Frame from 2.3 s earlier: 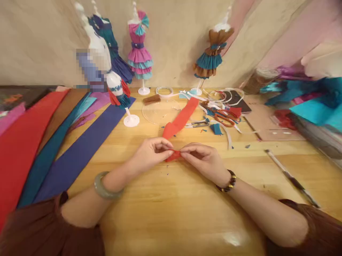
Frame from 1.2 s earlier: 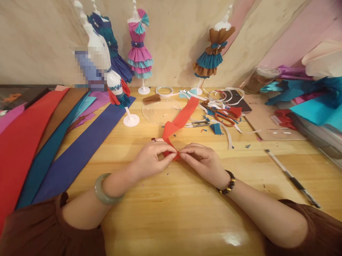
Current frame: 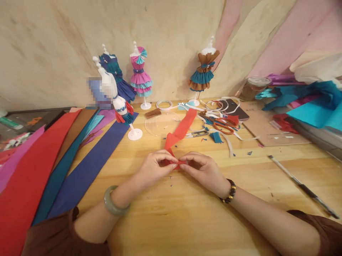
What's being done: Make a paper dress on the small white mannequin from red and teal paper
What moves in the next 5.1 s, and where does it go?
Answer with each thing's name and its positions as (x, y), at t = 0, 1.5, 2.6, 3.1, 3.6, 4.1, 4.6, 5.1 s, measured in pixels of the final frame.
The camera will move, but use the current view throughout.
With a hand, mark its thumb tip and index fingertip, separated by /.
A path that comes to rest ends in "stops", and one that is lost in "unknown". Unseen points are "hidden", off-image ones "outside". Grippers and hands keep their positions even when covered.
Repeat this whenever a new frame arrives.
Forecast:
left hand: (177, 164)/(179, 165) (173, 161)/(178, 161) (176, 165)/(178, 158) (173, 162)/(178, 159) (172, 162)/(178, 158) (175, 165)/(178, 155) (175, 163)/(183, 154) (178, 165)/(181, 167)

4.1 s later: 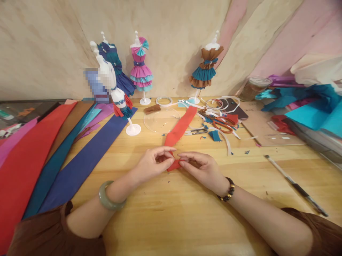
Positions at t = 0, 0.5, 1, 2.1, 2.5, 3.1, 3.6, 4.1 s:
left hand: (173, 161)/(177, 152) (174, 160)/(181, 151) (176, 161)/(180, 163) (171, 157)/(176, 159) (177, 162)/(178, 161) (173, 159)/(177, 157) stops

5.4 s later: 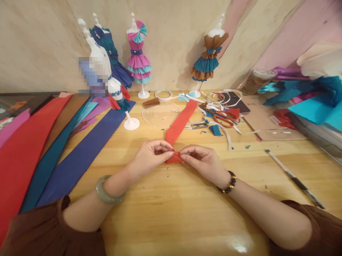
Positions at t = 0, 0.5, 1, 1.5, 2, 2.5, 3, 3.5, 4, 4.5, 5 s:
left hand: (173, 154)/(173, 152) (173, 154)/(177, 154) (176, 156)/(180, 153) (174, 153)/(178, 154) (174, 156)/(176, 157) (173, 156)/(175, 154) (172, 152)/(174, 152) (176, 156)/(177, 154) (175, 155)/(176, 155) (175, 155)/(177, 156) (175, 156)/(178, 157)
right hand: (181, 156)/(179, 156) (179, 158)/(176, 149) (181, 154)/(179, 156) (182, 155)/(178, 153) (182, 155)/(179, 155) (180, 156)/(178, 154) (181, 154)/(179, 155) (181, 154)/(180, 155) (181, 154)/(180, 156) (181, 155)/(181, 157) (181, 156)/(177, 156)

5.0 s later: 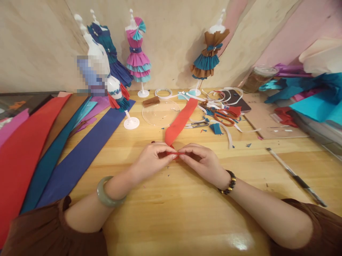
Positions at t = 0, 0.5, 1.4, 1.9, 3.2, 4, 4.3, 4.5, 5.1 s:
left hand: (175, 155)/(178, 156) (174, 155)/(179, 155) (170, 152)/(176, 150) (174, 153)/(175, 155) (176, 154)/(179, 159) (174, 153)/(176, 155) (172, 151)/(174, 150) (175, 154)/(178, 154) (174, 152)/(177, 149)

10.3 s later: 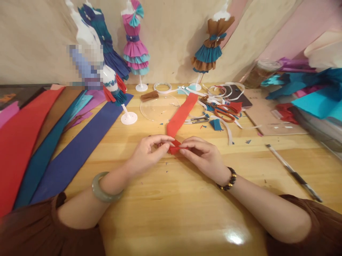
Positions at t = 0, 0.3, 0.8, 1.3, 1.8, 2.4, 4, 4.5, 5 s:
left hand: (171, 145)/(176, 142) (175, 150)/(177, 151) (174, 151)/(174, 156) (173, 149)/(175, 153) (174, 149)/(177, 153) (171, 148)/(173, 152) unknown
right hand: (181, 149)/(178, 150) (182, 147)/(178, 145) (181, 151)/(175, 147) (181, 152)/(174, 150) (178, 155)/(172, 145) (183, 144)/(177, 140) (179, 148)/(175, 140) (179, 148)/(176, 148) (178, 148)/(173, 145)

